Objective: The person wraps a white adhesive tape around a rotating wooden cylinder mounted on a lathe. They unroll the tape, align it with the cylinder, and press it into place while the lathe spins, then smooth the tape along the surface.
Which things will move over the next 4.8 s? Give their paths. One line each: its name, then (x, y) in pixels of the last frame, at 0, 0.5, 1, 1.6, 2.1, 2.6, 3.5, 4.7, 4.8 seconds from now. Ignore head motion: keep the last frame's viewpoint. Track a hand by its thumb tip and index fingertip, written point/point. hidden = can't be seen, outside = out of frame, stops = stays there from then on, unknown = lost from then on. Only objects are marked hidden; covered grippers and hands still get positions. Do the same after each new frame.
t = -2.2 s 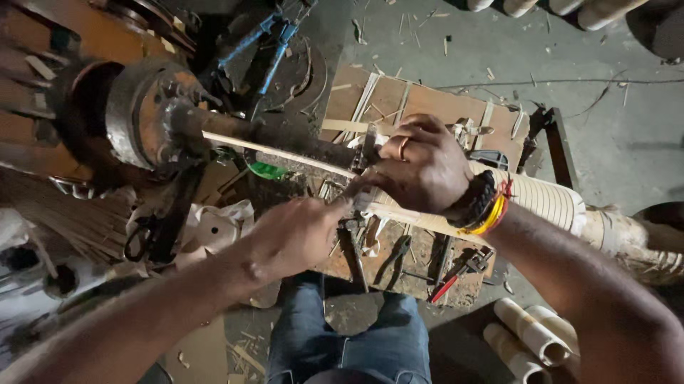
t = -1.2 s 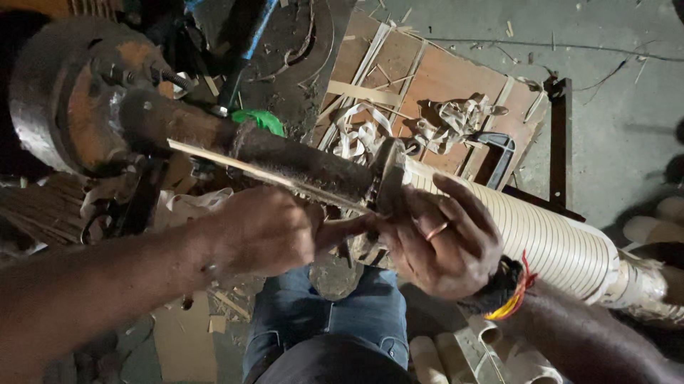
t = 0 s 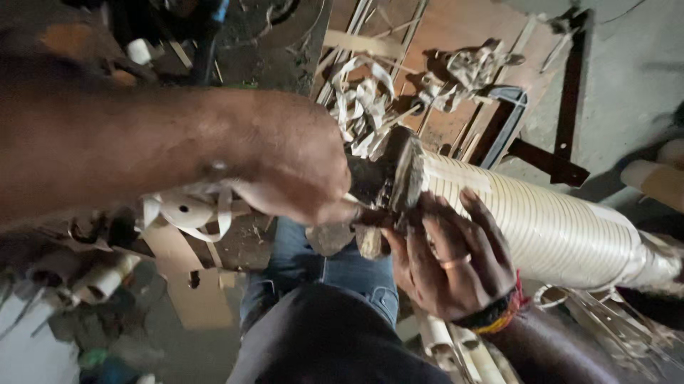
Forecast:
cream ribbed cylinder: (524, 229) (520, 231) (526, 239) (538, 242) (527, 244) (535, 246) (525, 221) stops
long thin pale strip: (198, 163) (176, 168) (246, 182) (291, 218) (277, 158) (260, 294) (286, 192) (294, 157) (296, 153)
left hand: (339, 205)/(273, 203) (318, 180)/(306, 176) (340, 255)/(367, 190) (296, 270)/(311, 257) (339, 147)/(341, 138) (243, 328)/(282, 220) (325, 196)/(320, 134) (346, 133)/(283, 146) (348, 134)/(302, 141)
right hand: (393, 228)/(412, 213) (405, 228)/(404, 212) (410, 229)/(406, 214) (396, 238)/(402, 216) (420, 231)/(407, 198) (405, 218)/(404, 209) (415, 183)/(417, 180) stops

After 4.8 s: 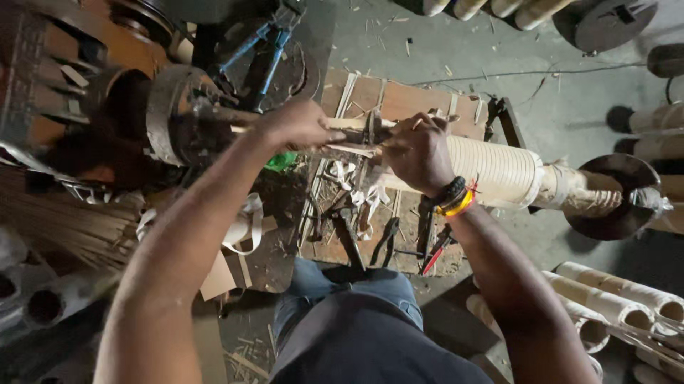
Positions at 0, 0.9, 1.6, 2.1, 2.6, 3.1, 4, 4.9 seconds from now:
white tape roll: (239, 224) (239, 224) (239, 224) (239, 224) (231, 221) (190, 276) outside outside
long thin pale strip: (312, 141) (292, 137) stops
left hand: (341, 134)/(314, 146) (266, 197)/(258, 190) (223, 246)/(212, 241) (209, 267)/(196, 262) (250, 227)/(208, 211) (209, 270)/(144, 242) outside outside
right hand: (388, 149)/(387, 147) (379, 157)/(376, 146) (403, 142)/(400, 135) (369, 241)/(363, 231) (358, 258)/(354, 245) (384, 277)/(379, 261) (375, 370)/(341, 342) outside

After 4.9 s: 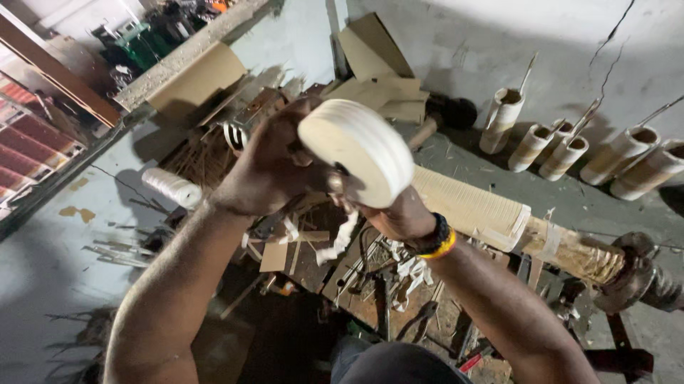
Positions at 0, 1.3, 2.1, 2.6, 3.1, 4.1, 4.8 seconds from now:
white tape roll: (356, 153) (396, 192) (365, 235) (356, 238) (371, 261) (383, 259) (384, 264)
left hand: (334, 180)/(339, 121) (417, 253)/(376, 164) (324, 228)/(346, 215) (337, 238)/(341, 218) (366, 276)/(352, 243) (374, 261)/(371, 243) (360, 270)/(370, 250)
right hand: (362, 200)/(348, 162) (399, 214)/(388, 177) (414, 261)/(412, 258) (411, 269)/(421, 271) (415, 272)/(413, 275) (428, 263)/(431, 276) (422, 268)/(413, 267)

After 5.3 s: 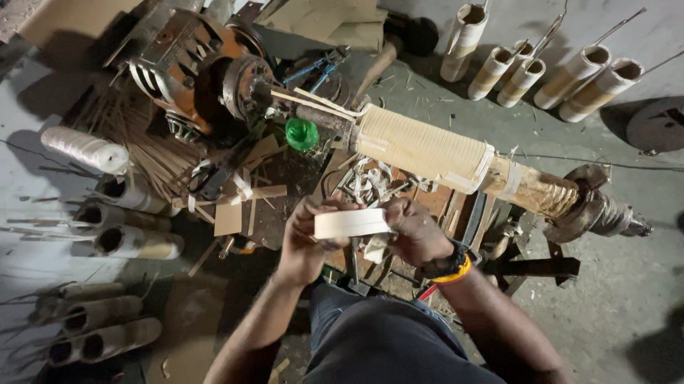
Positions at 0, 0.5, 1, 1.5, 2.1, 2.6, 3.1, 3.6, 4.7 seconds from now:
white tape roll: (352, 223) (347, 227) (361, 229) (379, 219) (350, 201) (432, 213) (382, 184) (276, 92) (378, 152)
left hand: (343, 235)/(333, 215) (328, 234)/(329, 213) (358, 233)/(363, 213) (389, 240)/(368, 193) (349, 208)/(348, 185) (416, 223)/(421, 152) (364, 183)/(368, 153) (283, 103)/(271, 82) (387, 152)/(373, 148)
right hand: (389, 217)/(388, 227) (403, 223)/(382, 220) (394, 226)/(402, 230) (412, 218)/(408, 224) (420, 238)/(414, 224) (403, 236)/(403, 199) (415, 197)/(404, 197) (397, 85)/(403, 82) (363, 86)/(371, 80)

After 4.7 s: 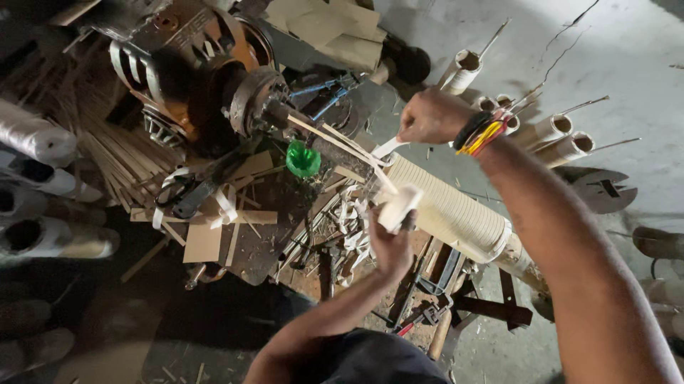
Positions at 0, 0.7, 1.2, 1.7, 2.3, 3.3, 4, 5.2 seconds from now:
white tape roll: (399, 209) (371, 215) (370, 235) (362, 217) (368, 219) (373, 211) (335, 86) (350, 175)
left hand: (410, 212)/(393, 202) (382, 219)/(363, 211) (379, 237)/(362, 226) (372, 220)/(356, 213) (376, 224)/(354, 206) (383, 222)/(371, 204) (348, 102)/(334, 74) (361, 186)/(342, 167)
right hand: (400, 140)/(406, 133) (412, 198)/(417, 202) (427, 168)/(427, 172) (411, 213)/(415, 219) (403, 228)/(404, 230) (386, 216)/(389, 171) (394, 152)/(396, 149) (385, 166)/(390, 162)

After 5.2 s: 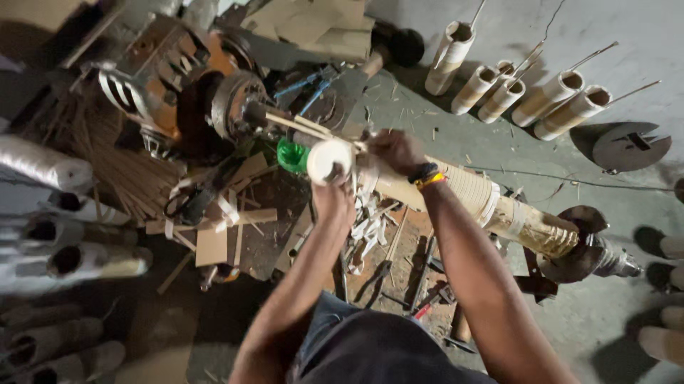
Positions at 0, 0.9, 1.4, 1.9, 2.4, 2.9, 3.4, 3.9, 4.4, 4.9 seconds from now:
white tape roll: (331, 162) (327, 228) (327, 239) (323, 239) (314, 248) (317, 253) (286, 235) (275, 82) (324, 184) (340, 206)
left hand: (342, 172)/(324, 156) (338, 238)/(331, 225) (338, 240)/(334, 233) (331, 239)/(322, 231) (326, 252)/(323, 245) (323, 260)/(325, 252) (295, 244)/(285, 233) (285, 79)/(273, 68) (324, 193)/(313, 184) (351, 219)/(349, 208)
right hand: (361, 148)/(367, 144) (366, 136)/(370, 136) (366, 147)/(373, 150) (367, 166)/(373, 167) (373, 162)/(380, 163) (374, 171)/(376, 163) (354, 223)/(351, 219) (358, 128)/(357, 128) (362, 140)/(362, 136) (357, 142)/(356, 141)

